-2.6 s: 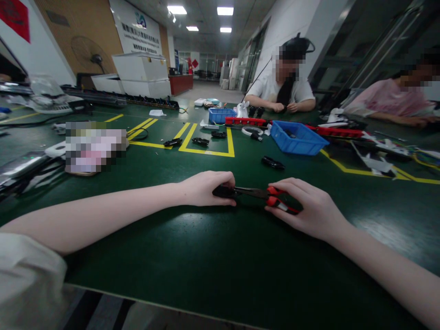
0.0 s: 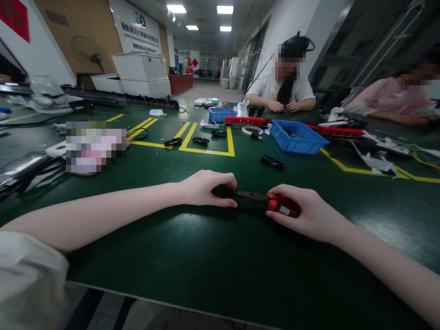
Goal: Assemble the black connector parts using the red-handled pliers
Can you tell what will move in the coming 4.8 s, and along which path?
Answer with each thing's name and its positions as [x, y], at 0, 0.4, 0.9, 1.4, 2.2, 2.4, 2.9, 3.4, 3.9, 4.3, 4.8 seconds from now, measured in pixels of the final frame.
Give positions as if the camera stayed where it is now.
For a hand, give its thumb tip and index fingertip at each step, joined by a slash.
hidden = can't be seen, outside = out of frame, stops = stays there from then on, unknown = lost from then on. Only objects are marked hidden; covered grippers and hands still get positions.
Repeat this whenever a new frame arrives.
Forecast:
right hand: [268, 212]/[267, 202] [267, 212]/[268, 200] [273, 207]/[270, 196] [277, 203]/[273, 192] [279, 198]/[270, 188] [278, 195]/[275, 184] [264, 205]/[271, 189] [264, 206]/[268, 189] [274, 197]/[273, 187] [265, 202]/[269, 187] [262, 204]/[267, 189]

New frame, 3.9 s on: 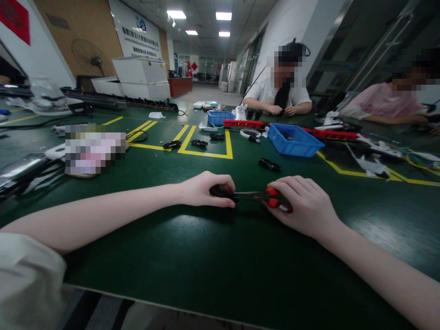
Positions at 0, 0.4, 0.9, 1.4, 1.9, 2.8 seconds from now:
left hand: [233, 207]/[232, 196] [232, 209]/[232, 195] [233, 205]/[231, 192] [232, 203]/[230, 191] [232, 199]/[229, 187] [232, 198]/[227, 186]
right hand: [270, 199]/[269, 189] [261, 204]/[266, 189] [259, 206]/[263, 191] [260, 209]/[255, 190] [266, 206]/[264, 186] [268, 201]/[272, 187]

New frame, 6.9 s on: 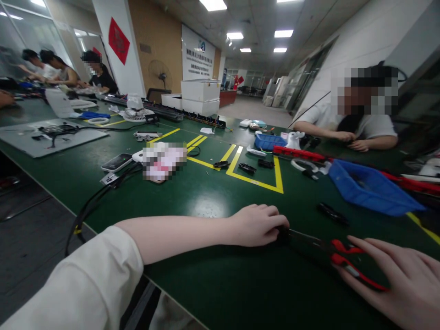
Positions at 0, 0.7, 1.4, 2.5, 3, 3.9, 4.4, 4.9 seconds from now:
red-handled pliers: [337, 253] [332, 257] [328, 261] [335, 263] [338, 262] [334, 264] stops
black connector: [283, 235] [280, 237] [276, 237] [277, 242] stops
left hand: [279, 233]/[286, 228] [280, 237]/[282, 236] [281, 241]/[283, 237] [289, 260]/[286, 244] stops
right hand: [345, 261]/[347, 238] [340, 268]/[340, 243] [334, 271]/[333, 253] [343, 272]/[341, 249] [346, 272]/[346, 249] [342, 274]/[338, 251] [342, 273]/[339, 251] [342, 277]/[337, 255]

